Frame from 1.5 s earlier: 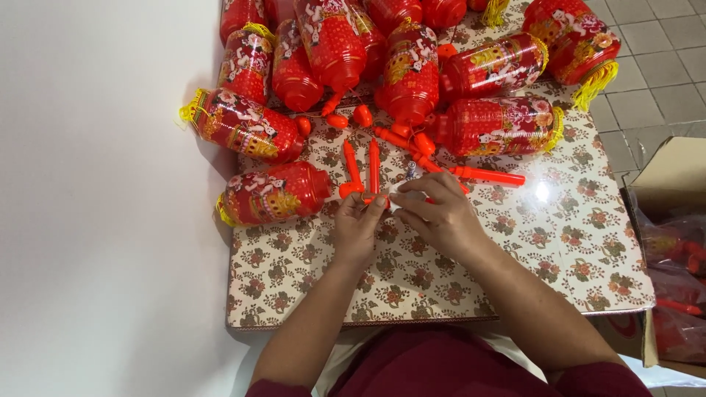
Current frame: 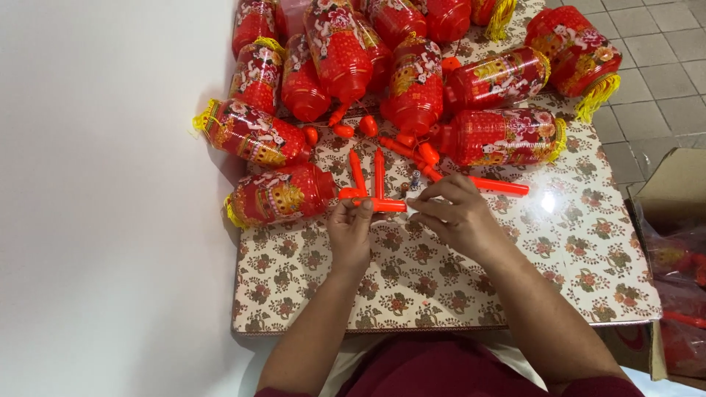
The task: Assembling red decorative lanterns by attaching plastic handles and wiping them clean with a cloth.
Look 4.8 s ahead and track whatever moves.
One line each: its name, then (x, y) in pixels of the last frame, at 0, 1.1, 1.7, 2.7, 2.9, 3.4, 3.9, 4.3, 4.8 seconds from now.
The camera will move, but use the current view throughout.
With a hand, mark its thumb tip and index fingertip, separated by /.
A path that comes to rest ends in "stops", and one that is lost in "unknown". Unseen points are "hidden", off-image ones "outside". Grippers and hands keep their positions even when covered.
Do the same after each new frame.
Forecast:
red plastic handle stick: (377, 205) (390, 203) (388, 201) (396, 207) (394, 206) (395, 210) (392, 207) stops
left hand: (369, 200)/(369, 206) (393, 209)/(390, 200) (369, 203)/(378, 185) (384, 210)/(391, 196) (384, 207)/(391, 195) (387, 215)/(394, 204) (385, 209)/(389, 196) (385, 209)/(389, 197) (368, 202)/(375, 189)
right hand: (411, 217)/(413, 209) (402, 214)/(404, 207) (407, 214)/(402, 196) (407, 214)/(402, 203) (400, 212)/(397, 198) (409, 209)/(401, 208) (406, 209)/(402, 200) (400, 216)/(397, 201) (409, 215)/(408, 201)

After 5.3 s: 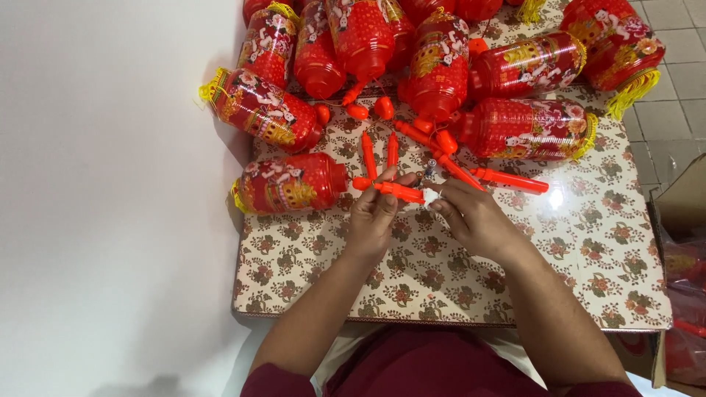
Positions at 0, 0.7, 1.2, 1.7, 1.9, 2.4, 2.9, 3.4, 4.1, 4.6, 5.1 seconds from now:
red plastic handle stick: (404, 193) (405, 189) (405, 196) (400, 187) (402, 193) (412, 195) (411, 195) (424, 199) (428, 196) (424, 196) (421, 204)
small white wiping cloth: (430, 196) (437, 189) (419, 198) (440, 187) (425, 193) (429, 192) (417, 194) (422, 192) (406, 178) (402, 179) (398, 192)
left hand: (391, 197)/(394, 170) (390, 191)/(394, 172) (412, 202)/(406, 187) (384, 194)/(386, 176) (395, 196)/(398, 179) (404, 198)/(405, 179) (409, 200)/(408, 182) (411, 202)/(404, 183) (398, 196)/(394, 189) (397, 195)/(399, 181) (387, 205)/(393, 194)
right hand: (435, 203)/(429, 197) (439, 194)/(432, 181) (421, 204)/(417, 191) (444, 190)/(440, 178) (426, 199)/(424, 188) (426, 193)/(425, 185) (417, 202)/(417, 180) (422, 200)/(418, 184) (429, 195)/(426, 170) (423, 201)/(421, 180) (429, 202)/(422, 202)

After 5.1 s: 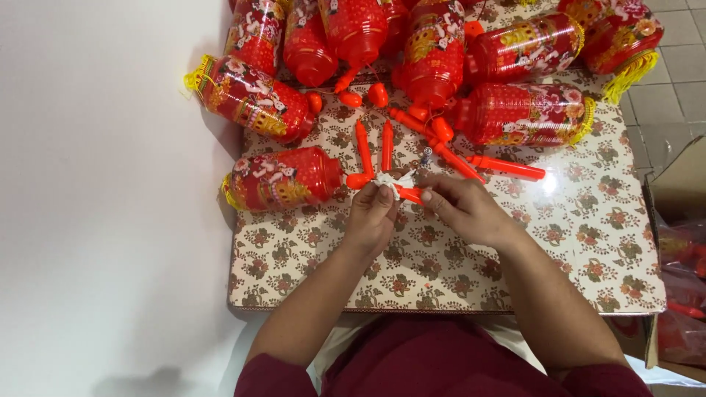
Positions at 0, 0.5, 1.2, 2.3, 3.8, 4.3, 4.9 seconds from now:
left hand: (382, 197)/(388, 185) (395, 194)/(400, 183) (395, 188)/(398, 179) (392, 193)/(396, 181) (389, 183)/(396, 178) (393, 182)/(399, 170) (401, 190)/(403, 179)
right hand: (425, 192)/(417, 193) (423, 191)/(422, 216) (417, 197)/(420, 182) (414, 193)/(411, 190) (423, 192)/(428, 180) (422, 192)/(420, 185) (428, 187)/(419, 182)

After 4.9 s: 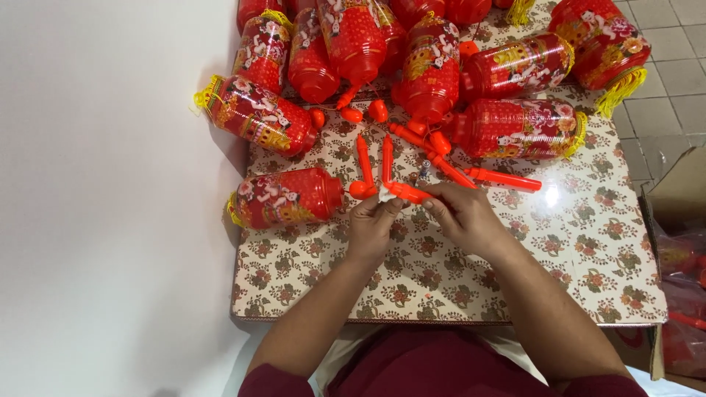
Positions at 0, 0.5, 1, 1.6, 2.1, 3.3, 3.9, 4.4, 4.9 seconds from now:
red decorative lantern with yellow tassel: (286, 198) (286, 198) (286, 198) (286, 198) (295, 205) (460, 257) (441, 248) (435, 237) (433, 227)
red plastic handle stick: (417, 196) (433, 183) (436, 212) (446, 162) stops
small white wiping cloth: (386, 194) (386, 192) (383, 191) (417, 200) (427, 187) (477, 190) (457, 212) (444, 221) (446, 213)
left hand: (400, 200)/(402, 189) (384, 206)/(387, 199) (384, 202)/(385, 189) (403, 209)/(408, 182) (315, 244)/(317, 171) (432, 281)/(430, 193) (414, 255)/(415, 188) (419, 262)/(409, 186) (416, 257)/(398, 181)
right hand: (426, 196)/(418, 192) (435, 189)/(437, 177) (441, 221)/(436, 206) (406, 213)/(415, 216) (429, 200)/(435, 189) (479, 189)/(481, 184) (462, 209)/(455, 202) (448, 230)/(438, 221) (456, 220)/(437, 209)

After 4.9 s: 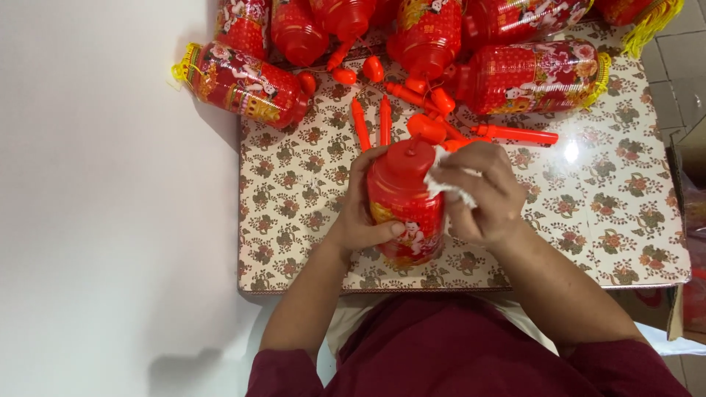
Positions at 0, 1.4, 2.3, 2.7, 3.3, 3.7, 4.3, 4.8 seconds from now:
red decorative lantern with yellow tassel: (407, 204) (406, 201) (405, 203) (407, 202) (404, 186) (402, 172) (401, 182) (410, 192)
small white wiping cloth: (443, 180) (445, 171) (434, 173) (427, 186) (430, 174) (434, 173) (425, 167) (437, 160)
left hand: (412, 229)/(390, 147) (370, 207)/(395, 128) (377, 192)/(406, 144) (384, 194)/(406, 146) (384, 182)/(406, 136) (392, 179)/(409, 126) (385, 174)/(403, 127) (388, 180)/(409, 132)
right hand: (454, 187)/(434, 176) (455, 195)/(432, 150) (442, 185)/(421, 161) (435, 201)/(420, 188) (431, 195)/(420, 168) (441, 192)/(431, 166) (432, 187)/(419, 158) (447, 182)/(430, 155)

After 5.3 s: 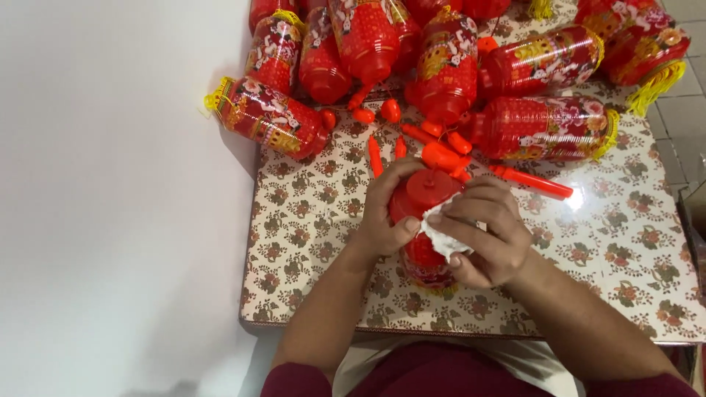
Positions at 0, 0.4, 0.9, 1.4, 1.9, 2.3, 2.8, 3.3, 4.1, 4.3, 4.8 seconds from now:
red decorative lantern with yellow tassel: (428, 227) (428, 226) (432, 225) (434, 227) (437, 225) (437, 225) (436, 222) (432, 214) (436, 216) (435, 220) (436, 229)
small white wiping cloth: (443, 232) (447, 224) (447, 222) (469, 186) (469, 194) (457, 214) (464, 193) (448, 211) (447, 204) (461, 198) (467, 193)
left hand: (421, 225)/(431, 173) (422, 220)/(428, 170) (428, 222)/(430, 170) (426, 219)/(433, 172) (446, 235)/(438, 163) (442, 230)/(444, 162) (434, 218)/(436, 156) (439, 215)/(433, 155) (446, 224)/(436, 158) (438, 227)/(435, 160) (408, 223)/(431, 171)
right hand: (450, 259)/(431, 226) (442, 234)/(437, 210) (453, 238)/(442, 223) (484, 191)/(468, 181) (483, 197)/(468, 183) (464, 224)/(455, 209) (479, 196)/(463, 188) (455, 225)/(442, 209) (464, 212)/(454, 204) (478, 199)/(462, 195) (488, 200)/(466, 182)

